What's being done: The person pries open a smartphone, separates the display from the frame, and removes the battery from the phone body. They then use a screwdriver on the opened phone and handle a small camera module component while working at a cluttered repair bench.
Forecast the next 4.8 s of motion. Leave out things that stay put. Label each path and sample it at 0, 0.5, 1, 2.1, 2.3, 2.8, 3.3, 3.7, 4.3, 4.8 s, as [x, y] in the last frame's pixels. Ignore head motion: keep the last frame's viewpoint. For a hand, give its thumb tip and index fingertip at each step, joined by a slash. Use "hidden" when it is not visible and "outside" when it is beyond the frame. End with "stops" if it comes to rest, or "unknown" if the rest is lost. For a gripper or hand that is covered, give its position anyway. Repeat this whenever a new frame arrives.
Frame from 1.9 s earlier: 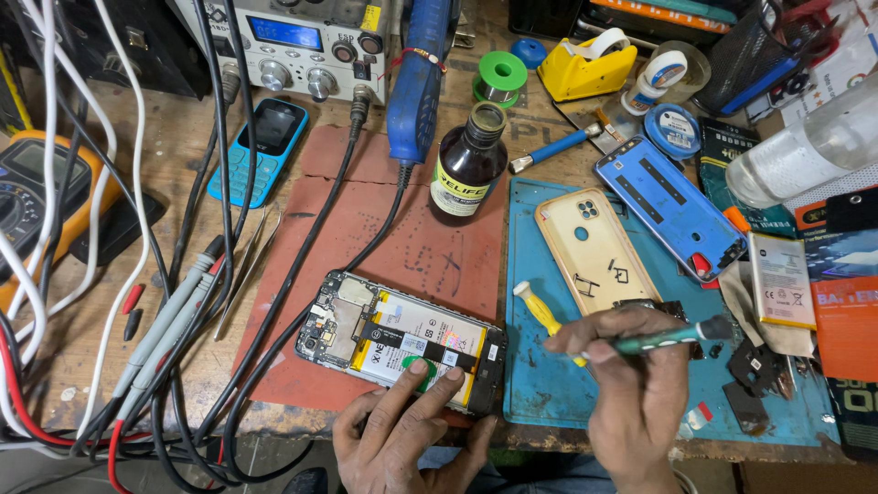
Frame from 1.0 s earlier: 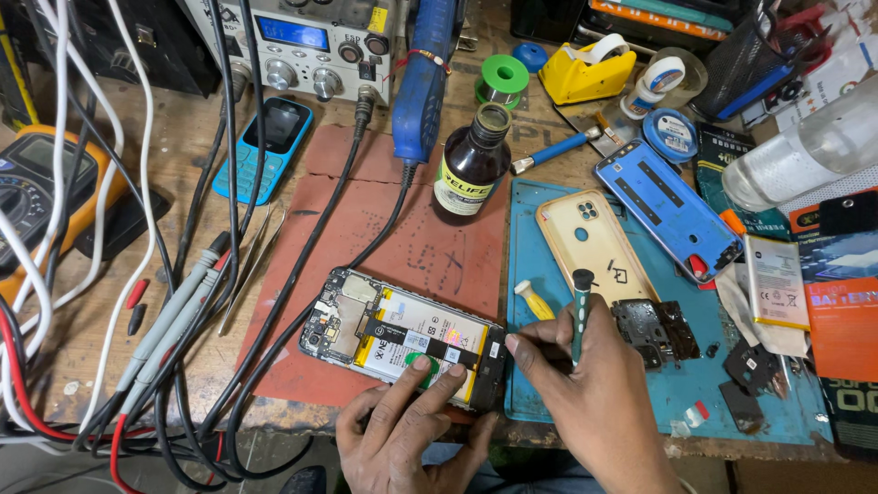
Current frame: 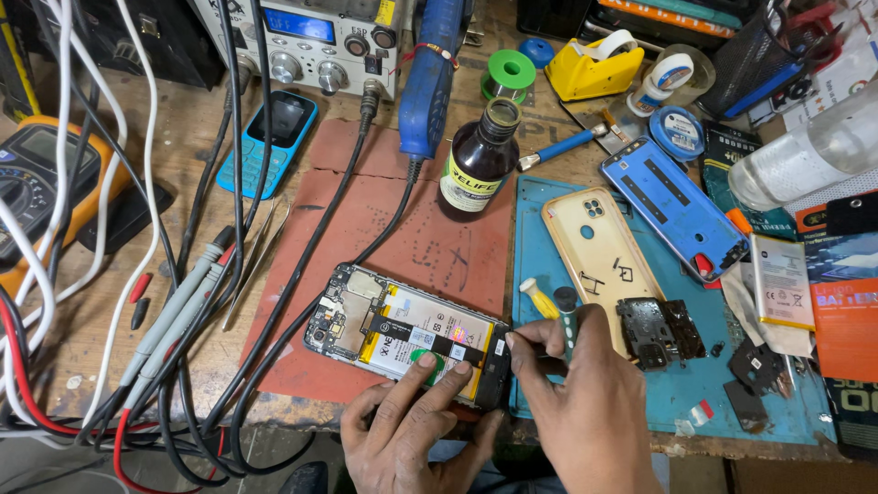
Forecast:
green precision screwdriver with black cap: [568, 327] [610, 317] [585, 347] [559, 358] [580, 347] [604, 337] [567, 386] [551, 398] [602, 333] [554, 378]
right hand: [516, 340]/[559, 347] [535, 336]/[585, 327] [532, 355]/[553, 332] [518, 345]/[544, 339] [536, 341]/[559, 346] [552, 327]/[584, 334] [532, 362]/[559, 363] [541, 368]/[542, 349] [552, 325]/[593, 311] [551, 374]/[541, 350]

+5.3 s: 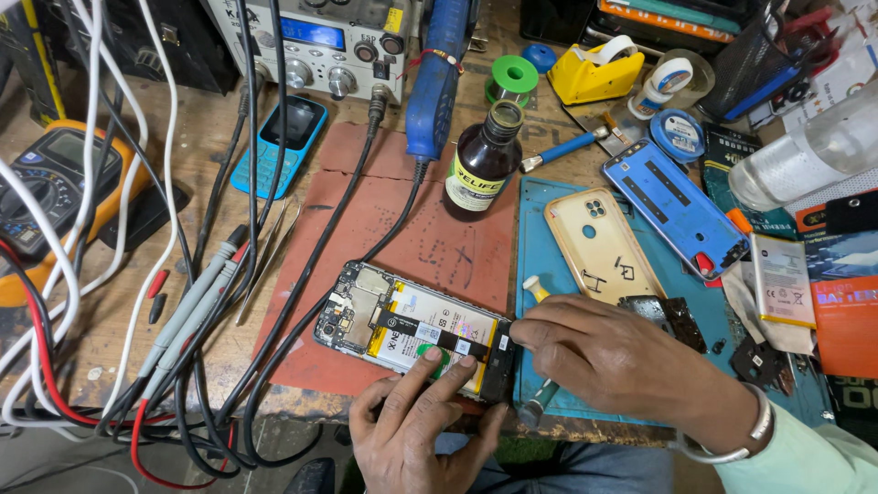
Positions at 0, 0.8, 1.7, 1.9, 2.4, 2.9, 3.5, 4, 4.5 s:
green precision screwdriver with black cap: [543, 395] [574, 346] [574, 349] [579, 352] [557, 402] [590, 394] [635, 347] [596, 293] [662, 259]
right hand: [547, 362]/[547, 350] [533, 341]/[563, 329] [535, 343]/[561, 331] [532, 346]/[555, 334] [540, 370]/[553, 361] [550, 366]/[554, 352] [582, 346]/[601, 340] [571, 313]/[601, 246] [644, 270]/[680, 211]

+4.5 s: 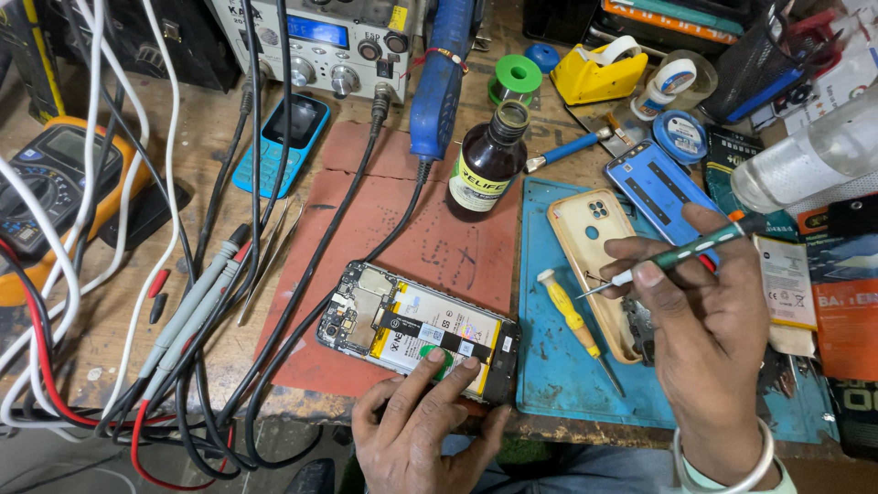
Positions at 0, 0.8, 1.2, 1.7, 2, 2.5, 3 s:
green precision screwdriver with black cap: [664, 261] [707, 251] [736, 248] [721, 252] [712, 256] [572, 296] [554, 304]
right hand: [646, 271]/[683, 213] [682, 261]/[722, 206] [713, 260]/[751, 202] [703, 263]/[733, 205] [695, 268]/[726, 215] [541, 302]/[577, 289] [522, 314]/[554, 291]

